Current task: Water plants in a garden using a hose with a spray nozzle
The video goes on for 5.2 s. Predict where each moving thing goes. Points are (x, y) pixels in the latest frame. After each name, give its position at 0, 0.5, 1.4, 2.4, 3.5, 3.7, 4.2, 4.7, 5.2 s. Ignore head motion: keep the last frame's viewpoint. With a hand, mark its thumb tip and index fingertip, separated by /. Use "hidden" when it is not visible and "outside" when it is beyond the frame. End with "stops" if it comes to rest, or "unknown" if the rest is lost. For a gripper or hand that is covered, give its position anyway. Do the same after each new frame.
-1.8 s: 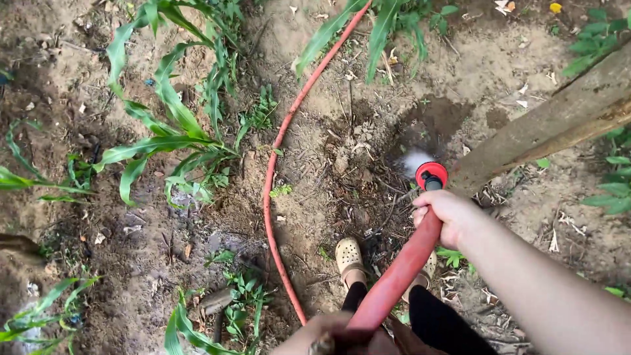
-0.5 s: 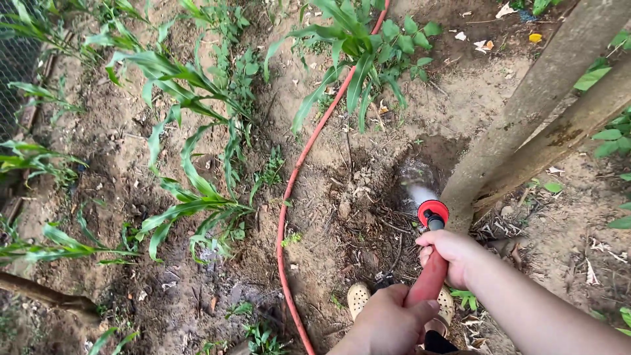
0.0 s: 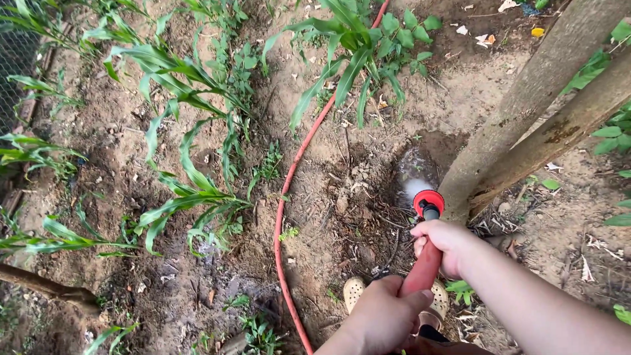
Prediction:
left hand: (431, 293)/(422, 302) (440, 287)/(432, 297) (437, 284)/(429, 295) (436, 282)/(427, 292) (434, 280)/(425, 289) (434, 280)/(426, 290) stops

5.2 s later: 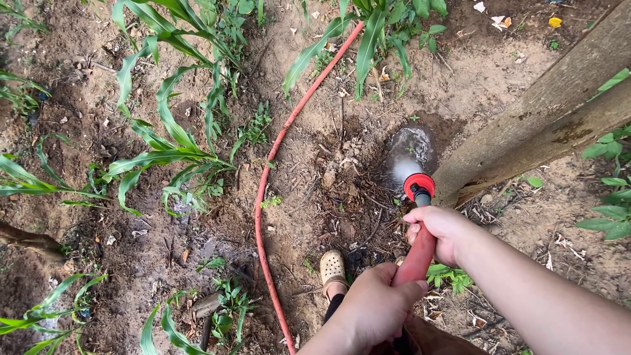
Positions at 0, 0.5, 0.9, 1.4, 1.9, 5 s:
red garden hose with spray nozzle: (421, 195) (421, 195) (422, 197) (421, 198) (374, 179) outside
left hand: (426, 283)/(415, 293) (427, 284)/(416, 292) (427, 285)/(416, 294) (427, 289)/(415, 298) (401, 300)/(394, 304) outside
right hand: (406, 220)/(412, 217) (406, 219)/(413, 218) (406, 220)/(414, 218) (406, 221)/(415, 219) (369, 207)/(381, 206) outside

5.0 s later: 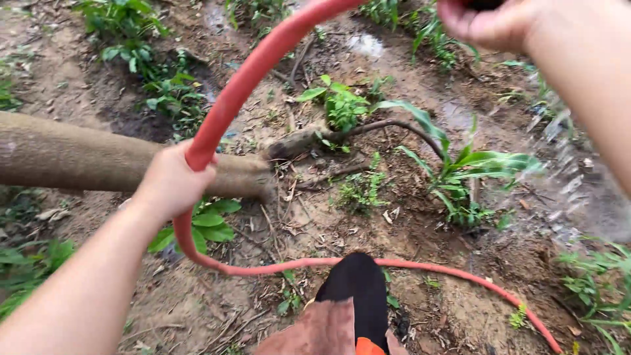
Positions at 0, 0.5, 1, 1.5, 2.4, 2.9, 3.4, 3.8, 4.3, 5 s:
red garden hose with spray nozzle: (266, 54) (441, 78) (403, 66) (394, 92) (404, 90) (391, 105) (382, 92) (380, 93) (380, 93) (387, 99)
left hand: (210, 173)/(219, 165) (208, 181)/(209, 176) (299, 63)/(299, 65) (379, 89)/(358, 101) (341, 92)/(313, 99) (335, 102)/(312, 110) (333, 97)/(302, 114) (330, 100)/(300, 116) (328, 103)/(303, 115) (333, 106)/(306, 122)
right hand: outside (391, 59)/(385, 65) (369, 85)/(368, 93) (351, 79)/(342, 89) (355, 92)/(354, 100) (347, 105)/(349, 111) (339, 98)/(340, 103) (336, 100)/(337, 105) (336, 103)/(338, 108) (342, 105)/(345, 111)

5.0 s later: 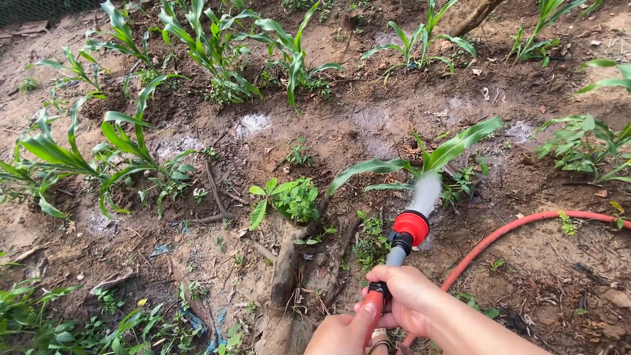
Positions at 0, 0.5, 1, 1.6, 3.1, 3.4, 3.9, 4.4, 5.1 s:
red garden hose with spray nozzle: (404, 239) (407, 241) (409, 241) (409, 236) (430, 236) (421, 234) (418, 236) (420, 240) (419, 241)
left hand: (376, 301)/(371, 346) (382, 306)/(378, 351) (391, 303)/(395, 346) (389, 298)/(389, 342) (393, 289)/(380, 333) (387, 290)/(374, 333) (387, 291)/(374, 336) (388, 296)/(374, 340) (385, 303)/(377, 344)
right hand: (369, 278)/(375, 279) (375, 282)/(380, 283) (382, 280)/(388, 280) (381, 275)/(385, 277) (387, 270)/(391, 272) (382, 268)/(386, 271) (380, 272)/(385, 274) (381, 276)/(385, 277) (381, 277)/(386, 280)

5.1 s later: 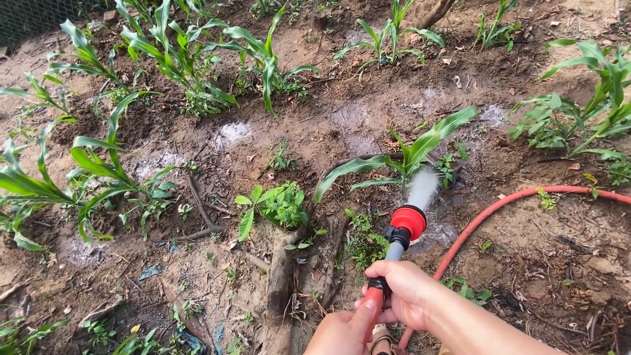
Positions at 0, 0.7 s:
red garden hose with spray nozzle: (402, 234) (417, 234)
left hand: (375, 299)/(370, 340) (431, 341)/outside
right hand: (369, 274)/(374, 276) (398, 274)/(401, 270)

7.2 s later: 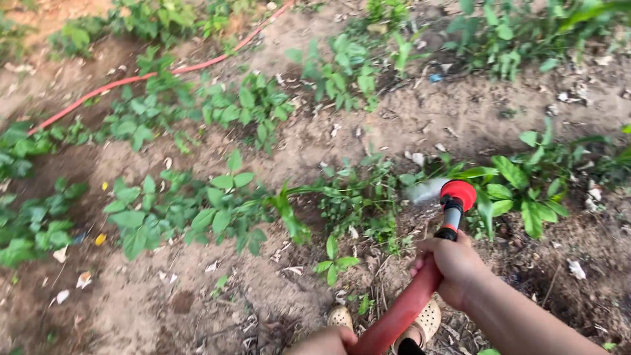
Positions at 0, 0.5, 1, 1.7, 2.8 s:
red garden hose with spray nozzle: (454, 205) (597, 185) outside outside outside
right hand: (420, 250)/(438, 229) (490, 269)/(525, 226) outside (552, 169)/(553, 168) (568, 171)/(561, 175)

